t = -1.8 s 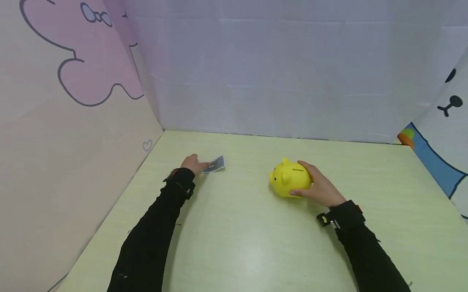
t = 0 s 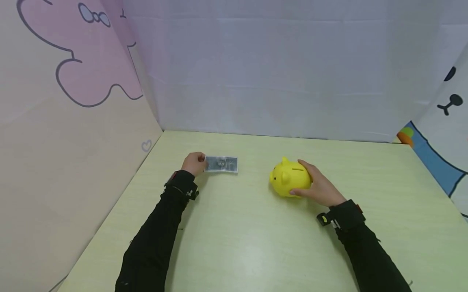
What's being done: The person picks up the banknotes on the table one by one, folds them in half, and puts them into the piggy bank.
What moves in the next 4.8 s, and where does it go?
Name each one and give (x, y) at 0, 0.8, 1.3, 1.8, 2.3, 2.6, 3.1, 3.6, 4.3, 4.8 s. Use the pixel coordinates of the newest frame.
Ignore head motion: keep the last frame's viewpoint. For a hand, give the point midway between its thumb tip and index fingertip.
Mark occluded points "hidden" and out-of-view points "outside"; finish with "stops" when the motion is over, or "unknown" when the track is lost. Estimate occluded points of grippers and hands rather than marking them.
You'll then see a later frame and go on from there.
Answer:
gray-blue banknote: (221, 164) (249, 158) (264, 164) (265, 165) (265, 165) (265, 164) (268, 161) (267, 161) (269, 168) (268, 167)
left hand: (206, 160) (232, 157) (245, 162) (246, 163) (245, 163) (245, 162) (247, 157) (254, 160) (262, 169) (261, 169)
right hand: (294, 176) (288, 154) (277, 163) (279, 170) (278, 171) (281, 171) (284, 166) (283, 165) (274, 168) (276, 167)

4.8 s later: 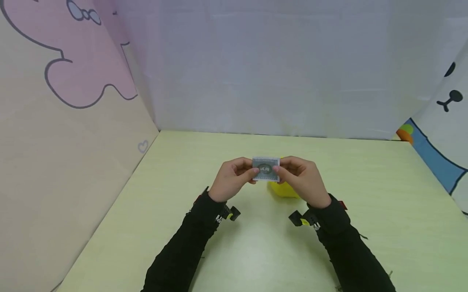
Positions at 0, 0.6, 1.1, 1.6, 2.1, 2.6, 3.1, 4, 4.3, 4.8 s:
gray-blue banknote: (266, 169) (268, 169) (270, 171) (269, 173) (267, 172) (267, 173) (270, 173) (274, 173) (275, 175) (271, 177)
left hand: (259, 170) (258, 165) (264, 170) (264, 173) (262, 173) (263, 175) (264, 172) (271, 175) (271, 178) (269, 179)

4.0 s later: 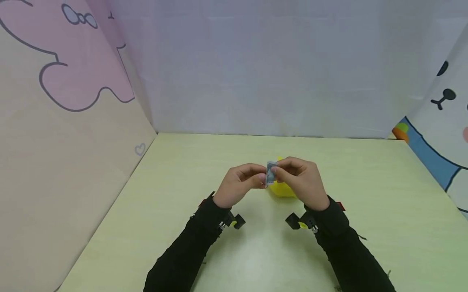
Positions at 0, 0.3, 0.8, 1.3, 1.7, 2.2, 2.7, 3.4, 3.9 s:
gray-blue banknote: (271, 174) (272, 175) (268, 178) (267, 180) (268, 181) (274, 177) (272, 174) (281, 175) (303, 164)
left hand: (268, 175) (269, 178) (267, 179) (267, 181) (268, 182) (271, 186) (269, 184) (275, 181) (275, 170)
right hand: (272, 170) (271, 172) (268, 173) (266, 175) (267, 176) (273, 173) (272, 173) (280, 176) (303, 164)

